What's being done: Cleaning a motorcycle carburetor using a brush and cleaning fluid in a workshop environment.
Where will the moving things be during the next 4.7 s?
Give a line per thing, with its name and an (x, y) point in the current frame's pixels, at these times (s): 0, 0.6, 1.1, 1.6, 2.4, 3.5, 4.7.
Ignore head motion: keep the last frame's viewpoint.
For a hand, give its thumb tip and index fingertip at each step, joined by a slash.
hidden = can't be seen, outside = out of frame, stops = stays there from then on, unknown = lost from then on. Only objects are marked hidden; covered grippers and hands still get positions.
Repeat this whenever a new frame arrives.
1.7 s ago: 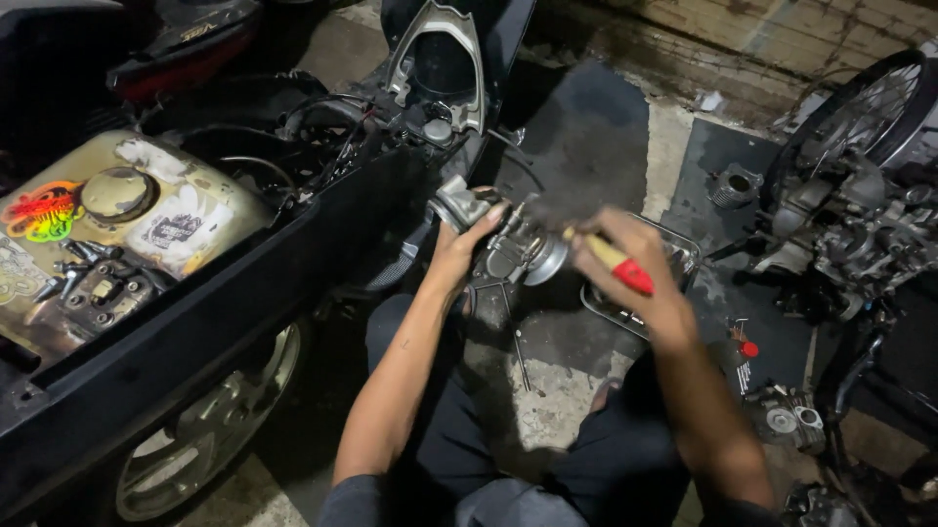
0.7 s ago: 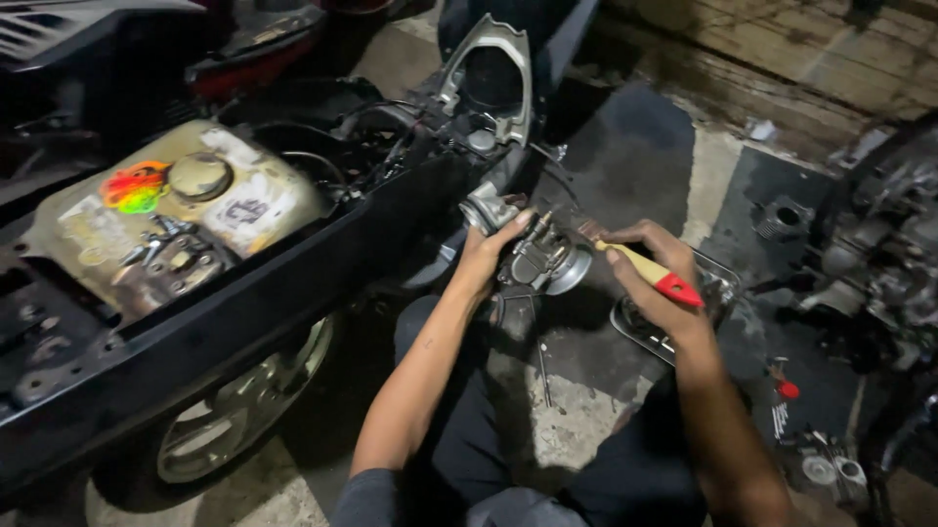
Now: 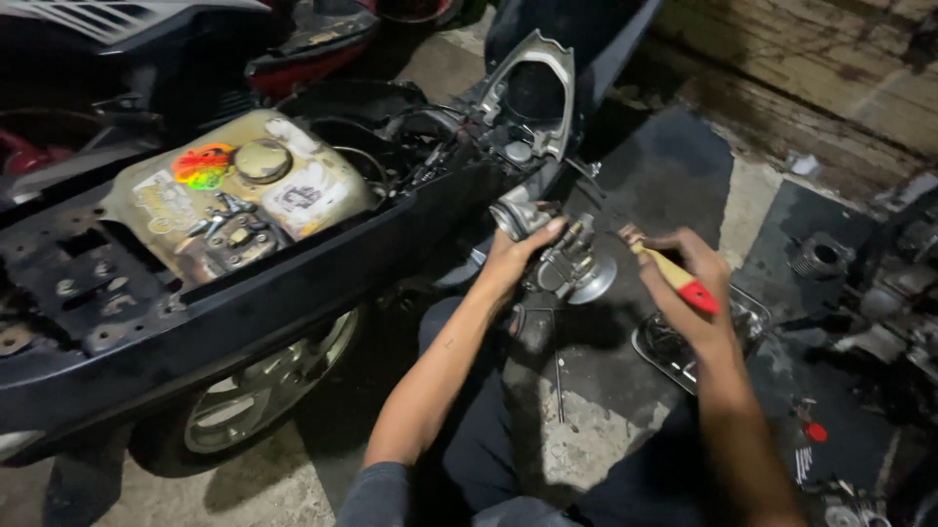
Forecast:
metal carburetor with intake manifold: (560, 255) (558, 256) (562, 249) (546, 247) (550, 245) (563, 255) (585, 258)
paintbrush with red-tipped wooden handle: (663, 265) (662, 290) (716, 251) (795, 162) (690, 247) (654, 269) (700, 285)
left hand: (567, 223)/(554, 209) (570, 226)/(559, 213) (572, 221)/(559, 209) (547, 220)/(538, 204) (550, 221)/(552, 208) (577, 228)/(566, 219) (602, 233)/(588, 218)
right hand: (644, 260)/(648, 248) (632, 272)/(641, 268) (704, 230)/(699, 206) (831, 148)/(821, 130) (678, 229)/(654, 236) (622, 263)/(631, 254) (664, 266)/(671, 257)

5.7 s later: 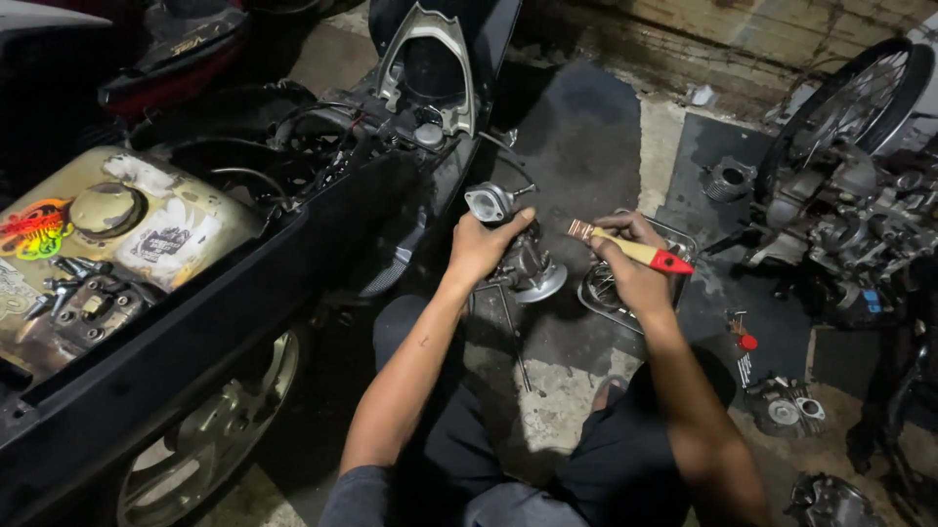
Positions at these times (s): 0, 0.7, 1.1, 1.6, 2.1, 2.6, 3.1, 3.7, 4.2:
metal carburetor with intake manifold: (520, 249) (516, 246) (509, 242) (487, 238) (489, 239) (498, 236) (494, 237) (490, 234) (498, 231)
paintbrush with red-tipped wooden handle: (623, 246) (629, 251) (624, 244) (598, 239) (589, 257) (601, 246) (592, 251) (598, 246) (599, 244)
left hand: (537, 214)/(511, 208) (521, 220)/(511, 202) (513, 212)/(504, 199) (491, 209)/(481, 198) (496, 206)/(486, 196) (509, 204)/(497, 196) (504, 198)/(495, 194) (498, 191)/(485, 186) (508, 196)/(495, 189)
right hand: (594, 238)/(597, 222) (595, 239)/(594, 230) (590, 228)/(590, 219) (564, 222)/(561, 213) (555, 236)/(548, 232) (569, 230)/(562, 225) (563, 233)/(557, 226) (561, 227)/(553, 223) (570, 227)/(563, 221)

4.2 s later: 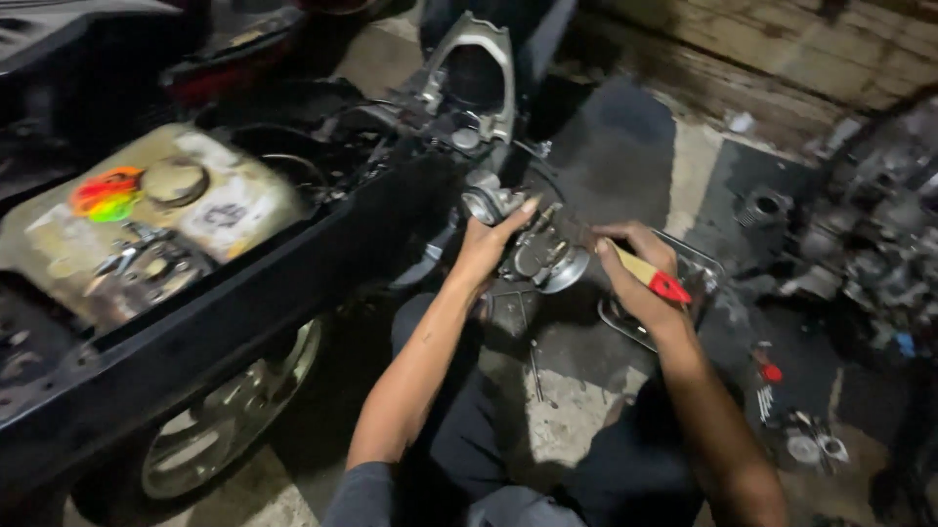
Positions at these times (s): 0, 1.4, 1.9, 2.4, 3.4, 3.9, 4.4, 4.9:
metal carburetor with intake manifold: (531, 242) (524, 245) (560, 245) (568, 251) (557, 251) (556, 250) (551, 249) (540, 245)
paintbrush with red-tipped wooden handle: (630, 263) (630, 249) (675, 277) (672, 282) (656, 265) (670, 272) (658, 274) (635, 271)
left hand: (544, 208)/(531, 200) (538, 213)/(528, 205) (584, 215)/(570, 208) (587, 217)/(572, 211) (573, 220)/(561, 212) (577, 219)/(562, 212) (572, 216)/(556, 210) (560, 214)/(540, 205)
right hand: (602, 244)/(596, 237) (597, 242)/(606, 237) (634, 255)/(638, 256) (635, 257)/(639, 258) (621, 246)/(632, 249) (628, 248)/(633, 252) (620, 249)/(627, 251) (599, 253)/(605, 251)

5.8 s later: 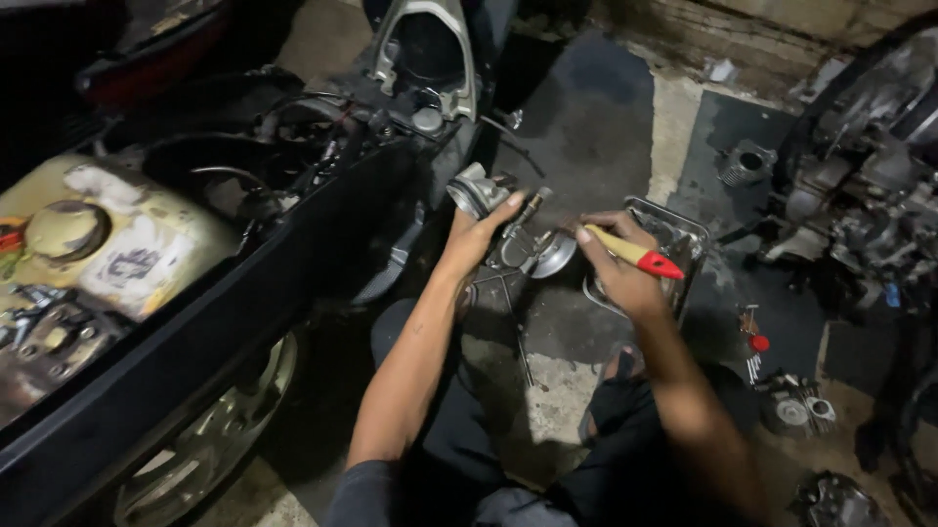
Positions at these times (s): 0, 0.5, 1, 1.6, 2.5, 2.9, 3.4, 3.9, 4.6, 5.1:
metal carburetor with intake manifold: (516, 230) (509, 228) (521, 235) (520, 233) (519, 235) (525, 242) (548, 224) (537, 224) (526, 228) (547, 235)
paintbrush with red-tipped wooden handle: (619, 246) (616, 242) (621, 240) (619, 247) (632, 246) (606, 237) (620, 248) (580, 267) (578, 258) (617, 241)
left hand: (522, 196)/(509, 188) (521, 198)/(508, 185) (527, 201)/(514, 185) (535, 203)/(518, 188) (532, 215)/(518, 191) (528, 226)/(522, 192) (538, 224)/(533, 209) (535, 206)/(532, 209) (548, 211)/(524, 195) (563, 217)/(542, 213)
right hand: (580, 233)/(582, 222) (575, 234)/(574, 223) (586, 226)/(585, 221) (583, 227)/(584, 224) (601, 225)/(603, 218) (581, 236)/(591, 207) (573, 237)/(594, 211) (544, 252)/(574, 225) (541, 258)/(564, 230) (577, 236)/(586, 216)

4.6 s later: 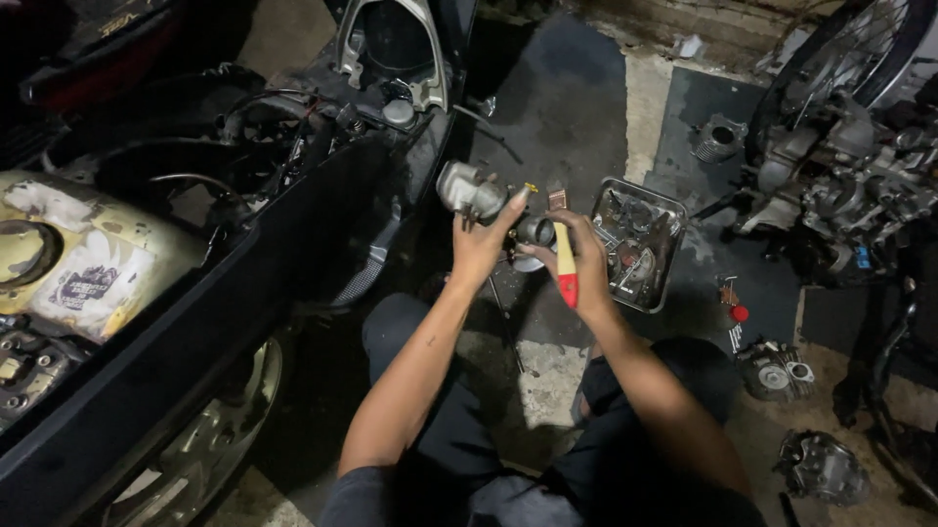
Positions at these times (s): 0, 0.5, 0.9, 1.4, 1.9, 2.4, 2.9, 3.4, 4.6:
metal carburetor with intake manifold: (510, 220) (532, 226) (519, 229) (519, 229) (512, 224) (507, 217) (496, 218) (493, 210) (505, 215)
paintbrush with red-tipped wooden handle: (564, 246) (602, 227) (601, 214) (617, 238) (609, 251) (590, 239) stops
left hand: (531, 202)/(506, 186) (547, 208)/(525, 204) (519, 198)/(513, 205) (528, 208)/(512, 200) (521, 201)/(507, 196) (513, 195)/(500, 192) (497, 185)/(483, 187) (497, 181)/(483, 187) (508, 190)/(498, 192)
right hand: (527, 249)/(548, 219) (562, 224)/(570, 203) (568, 208)/(575, 189) (585, 221)/(581, 223) (573, 230)/(567, 235) (557, 224)/(557, 227) (552, 225)/(547, 228) (547, 225)/(544, 226) (557, 228)/(556, 224)

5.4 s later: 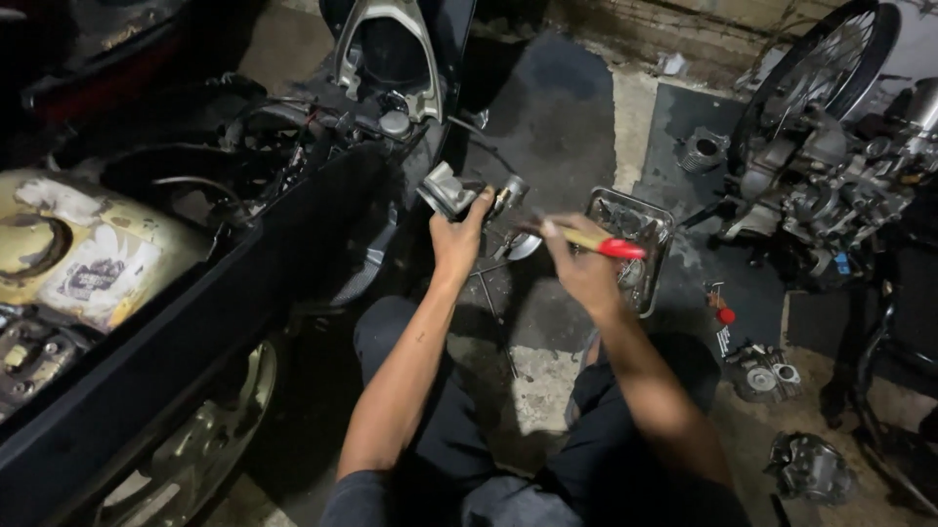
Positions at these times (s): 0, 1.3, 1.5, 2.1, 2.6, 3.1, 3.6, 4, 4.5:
metal carburetor with intake manifold: (491, 214) (494, 216) (492, 215) (495, 215) (517, 225) (520, 217) (514, 229) stops
paintbrush with red-tipped wooden handle: (579, 237) (577, 241) (568, 249) (581, 239) (581, 229) (583, 240) (546, 247) (568, 253) (640, 237)
left hand: (496, 189)/(486, 192) (495, 190)/(486, 194) (494, 189)/(486, 192) (502, 196)/(492, 193) (507, 215)/(500, 194) (521, 216)/(519, 190) (521, 189)/(519, 211) (506, 193)/(513, 204) (513, 196)/(498, 199)
right hand: (551, 219)/(547, 223) (547, 224)/(547, 214) (543, 229)/(543, 224) (550, 223)/(551, 223) (546, 234)/(558, 192) (536, 242)/(545, 221) (523, 255)/(535, 225) (536, 256)/(543, 223) (603, 222)/(595, 212)

